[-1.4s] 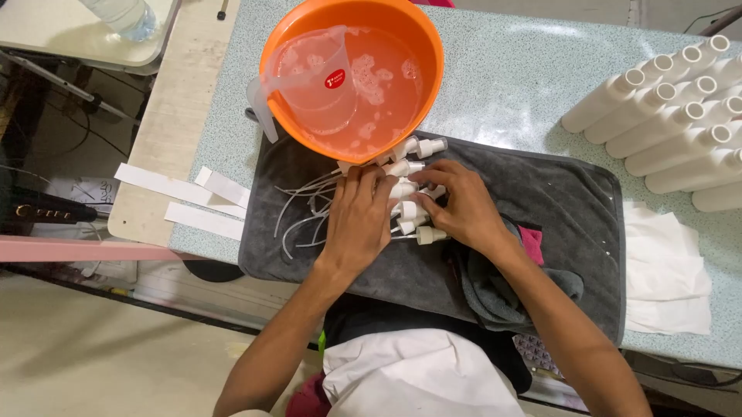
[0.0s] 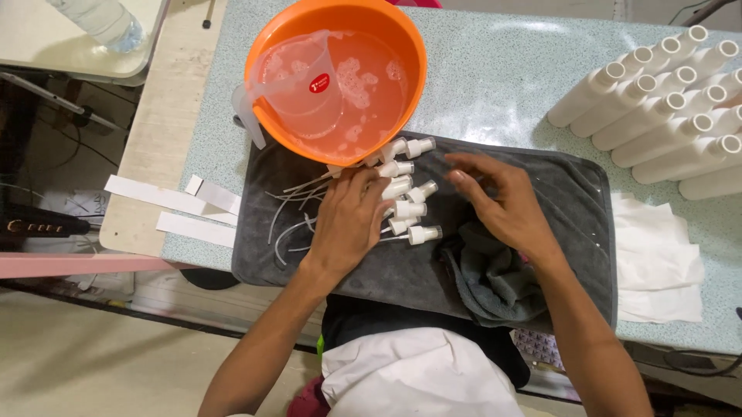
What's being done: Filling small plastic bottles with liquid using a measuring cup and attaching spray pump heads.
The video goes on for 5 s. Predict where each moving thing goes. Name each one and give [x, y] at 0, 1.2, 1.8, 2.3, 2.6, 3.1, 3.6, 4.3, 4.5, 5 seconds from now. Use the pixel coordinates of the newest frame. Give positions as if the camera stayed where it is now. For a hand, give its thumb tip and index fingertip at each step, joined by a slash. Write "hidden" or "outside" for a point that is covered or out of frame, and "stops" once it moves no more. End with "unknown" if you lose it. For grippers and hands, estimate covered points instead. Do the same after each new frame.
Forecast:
small white plastic bottle: [584, 95] [584, 95] [571, 83] [502, 139] [495, 146] [474, 157] [472, 161] [469, 157] stops
left hand: [392, 198]/[389, 180] [581, 123]/[581, 51] [578, 108]/[567, 79] [519, 178]/[496, 118] [316, 104]/[302, 93] [264, 106]/[237, 87] [256, 106]/[244, 84] [261, 95]/[243, 80] stops
right hand: [453, 170]/[445, 151] [492, 172]/[485, 167] [512, 165]/[503, 164] [483, 174]/[494, 117] [468, 165]/[488, 128] [456, 181]/[474, 141] [456, 183]/[469, 145] [454, 179]/[467, 143] stops

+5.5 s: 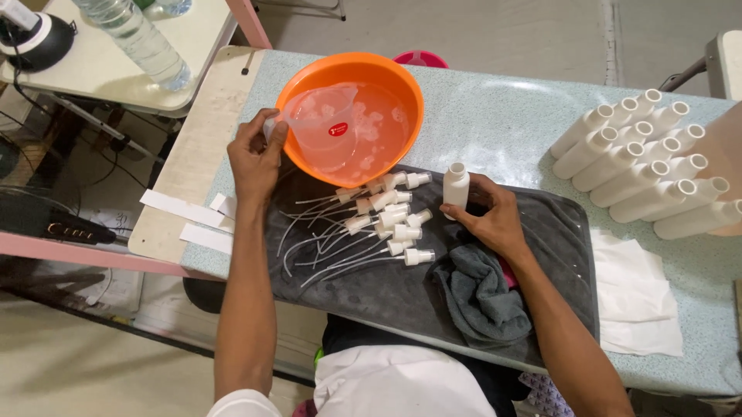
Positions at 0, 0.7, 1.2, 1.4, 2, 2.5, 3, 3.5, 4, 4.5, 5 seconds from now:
small white plastic bottle: [456, 190] [456, 189] [455, 188] [454, 188] [454, 188] [455, 188] [454, 188] [454, 188] [454, 186] [472, 172] [459, 144]
clear plastic measuring cup: [320, 125] [322, 129] [320, 126] [320, 126] [321, 124] [321, 124] [321, 124] [319, 124] [326, 119] [343, 123] [344, 114]
left hand: [285, 124]/[275, 112] [292, 133]/[281, 119] [288, 133]/[278, 119] [288, 132]/[276, 118] [290, 132]/[278, 118] [290, 132]/[279, 119] [289, 132]/[278, 118] [291, 133]/[278, 119] [302, 130]/[287, 126] [334, 105]/[315, 107] [323, 87]/[310, 99]
right hand: [445, 208]/[456, 175] [444, 209]/[454, 176] [445, 208]/[455, 176] [446, 208]/[455, 176] [444, 209]/[455, 177] [444, 209]/[454, 176] [444, 209]/[455, 177] [443, 209]/[453, 176] [445, 206]/[454, 172] [454, 189]/[469, 158] [442, 165]/[459, 134]

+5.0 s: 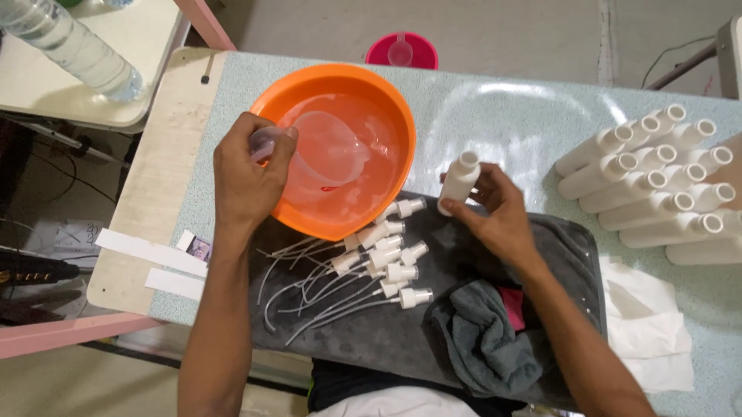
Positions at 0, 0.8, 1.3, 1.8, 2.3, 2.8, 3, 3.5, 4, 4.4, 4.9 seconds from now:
small white plastic bottle: [459, 183] [438, 203] [431, 212] [430, 211] [425, 203] [409, 212] [408, 214] [414, 209] [411, 209] [404, 218] [399, 225]
clear plastic measuring cup: [322, 154] [331, 147] [350, 158] [356, 162] [339, 164] [321, 170] [321, 170] [325, 173] stops
left hand: [295, 128]/[280, 140] [283, 105]/[276, 126] [305, 102]/[284, 134] [311, 104]/[292, 135] [290, 111]/[273, 144] [267, 123]/[250, 156] [267, 125]/[251, 157] [272, 127]/[258, 160] [272, 127]/[261, 161] stops
right hand: [439, 207]/[459, 171] [430, 223]/[437, 188] [422, 234]/[429, 200] [421, 234]/[429, 198] [418, 220]/[416, 190] [404, 231]/[401, 205] [405, 228]/[399, 209] [412, 223]/[404, 201] [411, 221]/[400, 199] [408, 227]/[390, 198] [403, 229]/[385, 206]

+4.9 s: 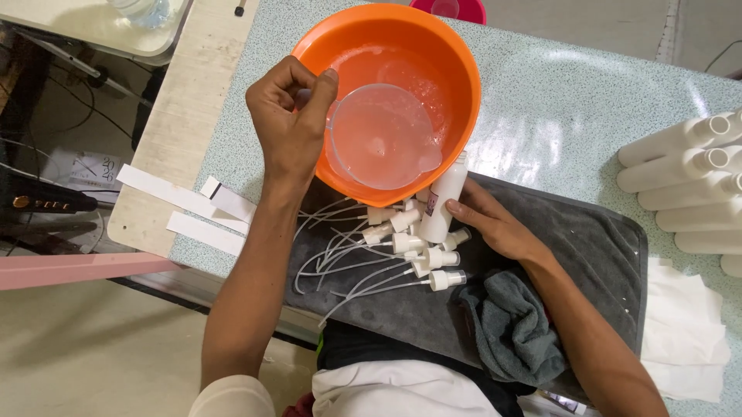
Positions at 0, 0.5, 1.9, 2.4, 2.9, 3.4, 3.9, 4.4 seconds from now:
small white plastic bottle: [444, 199] [440, 207] [465, 178] stops
clear plastic measuring cup: [380, 136] [382, 137] [408, 132] [418, 133] [426, 131] [430, 133] stops
left hand: [331, 71]/[314, 109] [334, 72]/[313, 110] [367, 56]/[359, 85] [381, 55]/[373, 86] [391, 47]/[366, 87] [394, 48]/[369, 87] [399, 46]/[376, 86] [404, 48]/[378, 87]
right hand: [449, 204]/[429, 177] [446, 211]/[427, 176] [454, 195]/[471, 159] [455, 198]/[470, 161] [457, 202]/[470, 169] stops

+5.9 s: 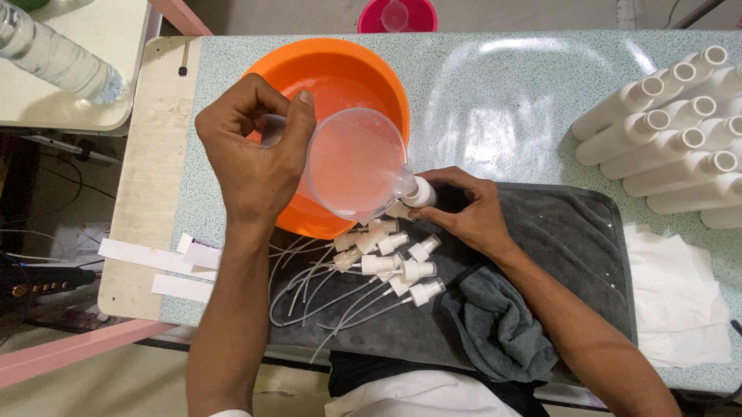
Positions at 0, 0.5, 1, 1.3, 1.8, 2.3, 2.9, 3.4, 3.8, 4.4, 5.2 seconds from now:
small white plastic bottle: [419, 193] [419, 193] [419, 193] [419, 193] [418, 194] [417, 191] [417, 189] [434, 219] [450, 306] [449, 288] [454, 212]
clear plastic measuring cup: [354, 163] [355, 164] [356, 163] [355, 163] [354, 164] [353, 165] [339, 165] [300, 159] [301, 168] [307, 168] [310, 167]
left hand: [303, 93]/[287, 135] [304, 91]/[290, 133] [304, 92]/[290, 132] [306, 91]/[290, 134] [305, 93]/[289, 135] [298, 95]/[287, 134] [282, 112]/[279, 138] [224, 144]/[226, 166] [231, 166]/[228, 176] [242, 167]/[234, 177] [245, 169]/[237, 177]
right hand: [411, 215]/[418, 179] [411, 215]/[418, 179] [411, 215]/[418, 179] [411, 215]/[418, 178] [411, 214]/[418, 178] [411, 213]/[417, 177] [409, 211]/[415, 172] [417, 238]/[426, 191] [435, 320]/[443, 272] [443, 300]/[449, 255] [436, 233]/[449, 195]

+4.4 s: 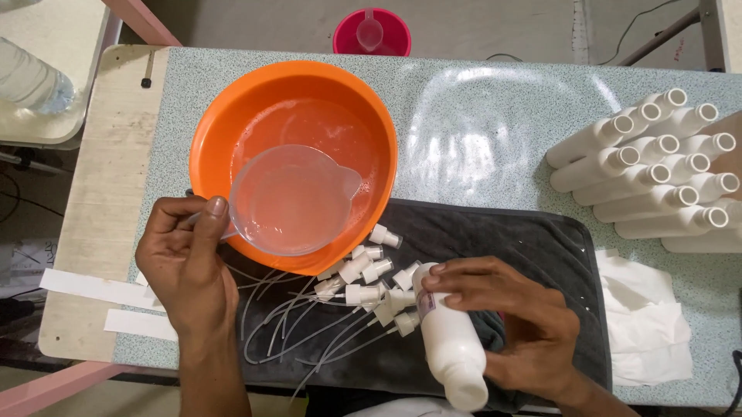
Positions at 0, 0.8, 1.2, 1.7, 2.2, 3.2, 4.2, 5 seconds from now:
small white plastic bottle: [449, 336] [444, 246] [442, 231] stops
crumpled gray cloth with pink patch: [493, 338] [493, 338] [493, 338] [493, 338] [489, 356] [497, 339] [487, 338] [487, 338]
left hand: [219, 202]/[209, 212] [223, 203]/[213, 212] [229, 198]/[218, 211] [229, 198]/[221, 211] [227, 204]/[219, 215] [238, 200]/[227, 214] stops
right hand: [444, 351]/[450, 303] [428, 269]/[440, 229] [426, 247]/[443, 211] [435, 268]/[455, 216] [488, 330]/[491, 318] [457, 266]/[467, 256] [440, 250]/[447, 201] [475, 269]/[464, 193]

